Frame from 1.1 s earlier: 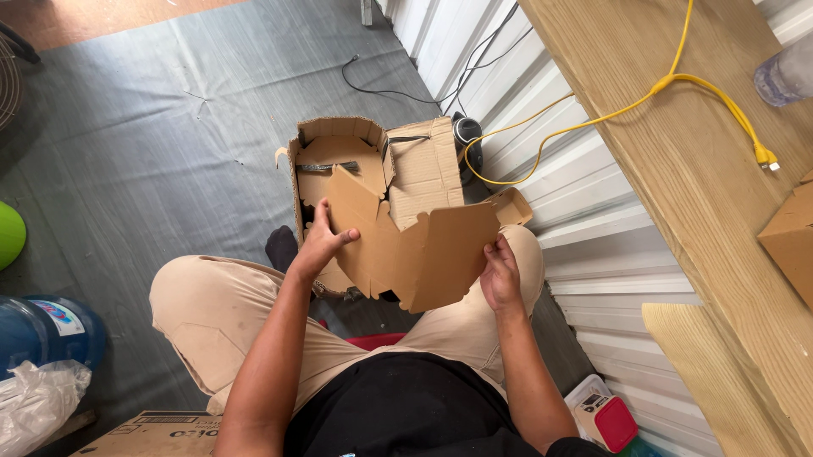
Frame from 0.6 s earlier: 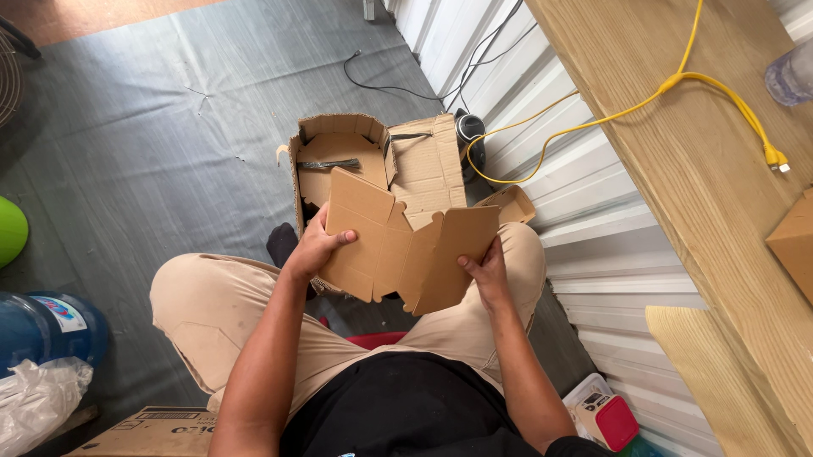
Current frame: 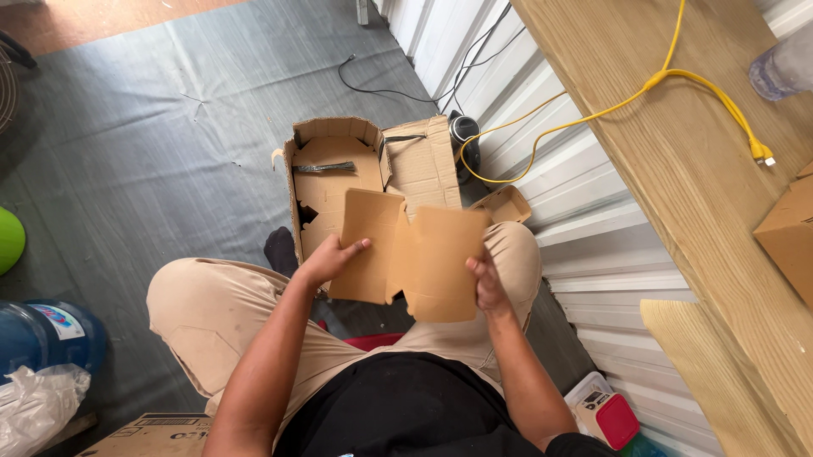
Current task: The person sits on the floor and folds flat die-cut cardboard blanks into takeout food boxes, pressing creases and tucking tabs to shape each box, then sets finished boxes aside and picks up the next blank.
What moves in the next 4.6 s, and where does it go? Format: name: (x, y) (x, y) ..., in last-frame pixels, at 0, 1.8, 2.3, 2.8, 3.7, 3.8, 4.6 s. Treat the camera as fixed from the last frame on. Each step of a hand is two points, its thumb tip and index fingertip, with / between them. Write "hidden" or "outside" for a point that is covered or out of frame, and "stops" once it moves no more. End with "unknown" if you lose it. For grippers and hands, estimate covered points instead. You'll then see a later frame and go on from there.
stack of brown cardboard box blanks: (406, 256) (340, 187) (337, 184) (358, 190) (377, 214) (370, 207) (363, 195)
left hand: (368, 242)/(367, 244) (306, 205)/(314, 214) (299, 214)/(291, 202) (326, 228)/(308, 213) (347, 268)/(329, 242) (334, 252)/(323, 232) (339, 262)/(347, 230)
right hand: (462, 260)/(456, 228) (345, 349)/(346, 337) (495, 424)/(428, 423) (648, 433)/(595, 411) (411, 244)/(397, 235) (408, 244)/(395, 233) (392, 253)/(388, 238)

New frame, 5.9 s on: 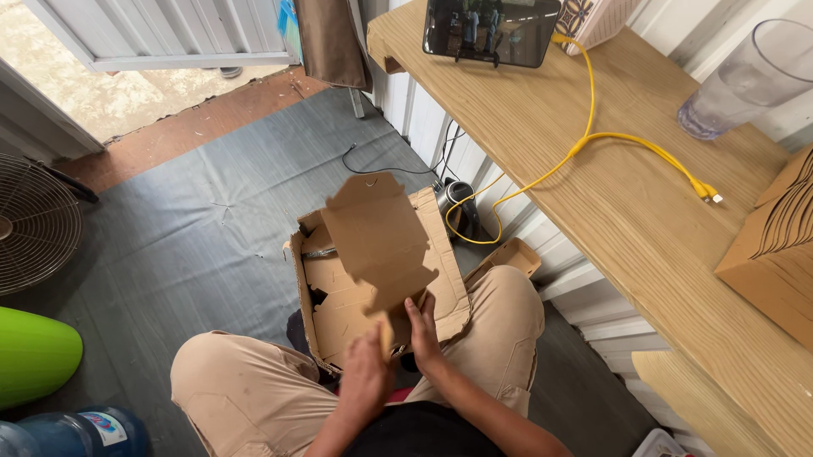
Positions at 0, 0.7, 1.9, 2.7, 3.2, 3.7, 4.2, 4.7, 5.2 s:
stack of brown cardboard box blanks: (382, 263) (356, 288) (341, 297) (361, 309) (345, 319) (370, 313) (375, 307) (352, 276) (340, 277)
left hand: (389, 365)/(377, 326) (359, 335)/(363, 324) (326, 319)/(331, 337) (288, 327)/(325, 311) (291, 318)/(302, 311) (347, 312)/(330, 292) (413, 347)/(385, 298) (339, 259)/(291, 242) (320, 294)/(319, 290)
right hand: (411, 302)/(413, 289) (396, 323)/(386, 302) (419, 308)/(376, 316) (395, 318)/(387, 322) (381, 368)/(382, 350) (410, 310)/(403, 294) (398, 307)/(408, 259) (383, 288)/(396, 251) (333, 332)/(348, 320)

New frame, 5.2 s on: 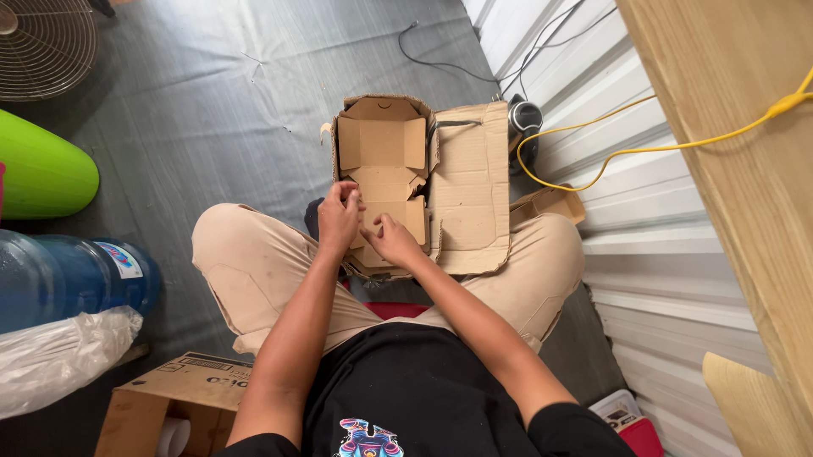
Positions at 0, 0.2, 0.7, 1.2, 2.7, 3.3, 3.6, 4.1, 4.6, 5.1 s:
single brown cardboard takeout box blank: hidden hidden hidden (380, 201) (482, 208) (480, 220) (477, 232) (475, 238) (462, 240) (445, 234)
left hand: (356, 190)/(355, 185) (354, 191)/(355, 188) (357, 191)/(359, 191) (359, 192)/(359, 192) (399, 257)/(385, 251) (393, 257)/(385, 256) (393, 252)/(383, 253) (402, 257)/(396, 252) (394, 263)/(379, 241) (391, 274)/(383, 232)
right hand: (360, 232)/(377, 223) (350, 234)/(373, 224) (355, 241)/(371, 227) (378, 218)/(383, 227) (411, 258)/(404, 246) (409, 257)/(403, 243) (407, 258)/(401, 243) (413, 258)/(403, 245) (408, 263)/(399, 248) (401, 268)/(387, 252)

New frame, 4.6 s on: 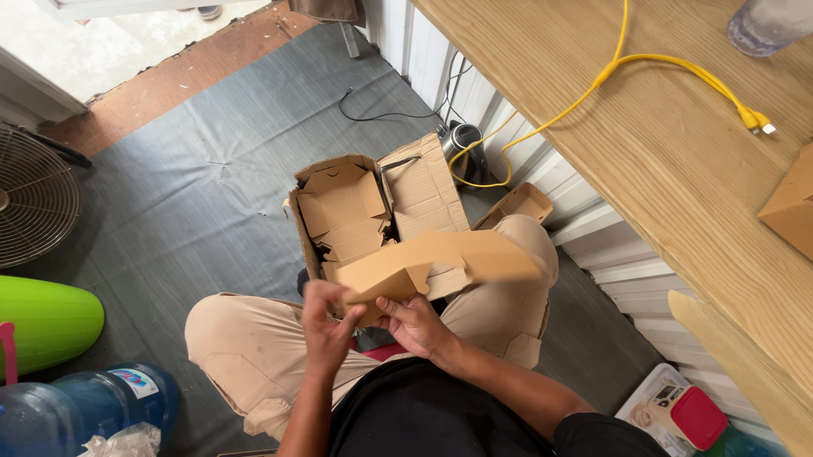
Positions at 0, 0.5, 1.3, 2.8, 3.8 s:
single brown cardboard takeout box blank: (426, 263) (407, 262) (350, 311) (374, 331) (373, 333)
left hand: (366, 303)/(348, 287) (362, 313)/(348, 278) (371, 341)/(348, 309) (368, 381)/(372, 370) (371, 370)/(369, 358)
right hand: (384, 299)/(373, 288) (378, 306)/(363, 295) (397, 358)/(378, 340) (386, 358)/(385, 365) (387, 355)/(377, 355)

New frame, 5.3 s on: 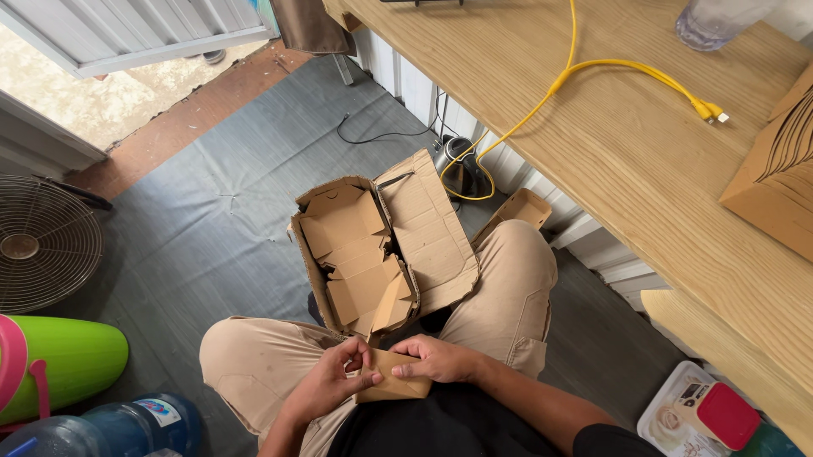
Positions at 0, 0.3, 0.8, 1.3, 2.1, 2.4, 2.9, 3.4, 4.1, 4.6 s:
single brown cardboard takeout box blank: (385, 352) (385, 351) (405, 303) (415, 329) stops
left hand: (381, 378)/(365, 367) (385, 368)/(366, 359) (396, 364)/(326, 303) (368, 347)/(347, 309) (377, 371)/(380, 345) (372, 376)/(373, 349) (386, 368)/(362, 349) (379, 370)/(369, 349) (384, 365)/(375, 346) (379, 359)/(376, 340)
right hand: (395, 373)/(381, 370) (395, 371)/(384, 369) (408, 324)/(376, 306) (390, 365)/(390, 359) (387, 366)/(389, 366) (386, 369)/(390, 366) (386, 364)/(381, 366) (386, 367)/(392, 371) (386, 364)/(381, 371) (385, 364)/(392, 364)

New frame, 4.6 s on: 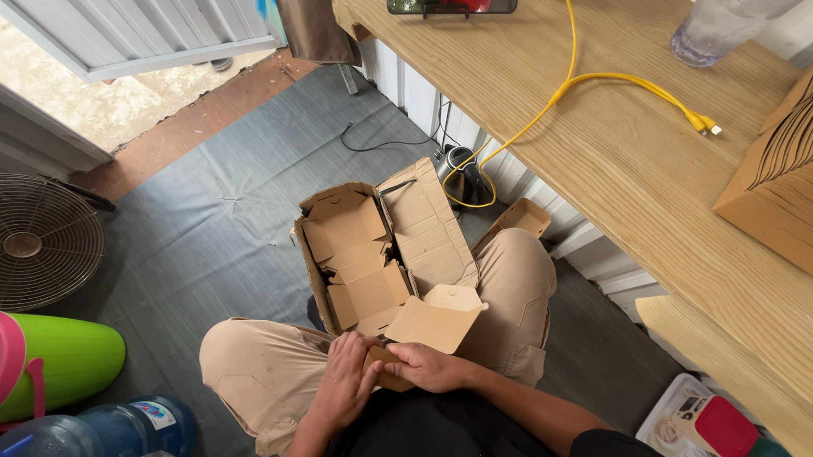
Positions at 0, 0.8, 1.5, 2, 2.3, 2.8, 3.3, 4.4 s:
single brown cardboard takeout box blank: (417, 335) (412, 342) (415, 337) (360, 306) (368, 292) (377, 280) (369, 288) (375, 287)
left hand: (380, 363)/(377, 344) (377, 377)/(371, 372) (380, 376)/(372, 370) (379, 364)/(362, 338) (354, 347)/(343, 330) (361, 359)/(352, 337) (348, 330)/(336, 337) (356, 330)/(337, 320)
right hand: (385, 368)/(392, 369) (400, 375)/(390, 383) (392, 380)/(391, 380) (382, 320)/(372, 310) (383, 325)/(373, 309) (388, 321)/(381, 309) (376, 336)/(369, 320) (381, 325)/(374, 307)

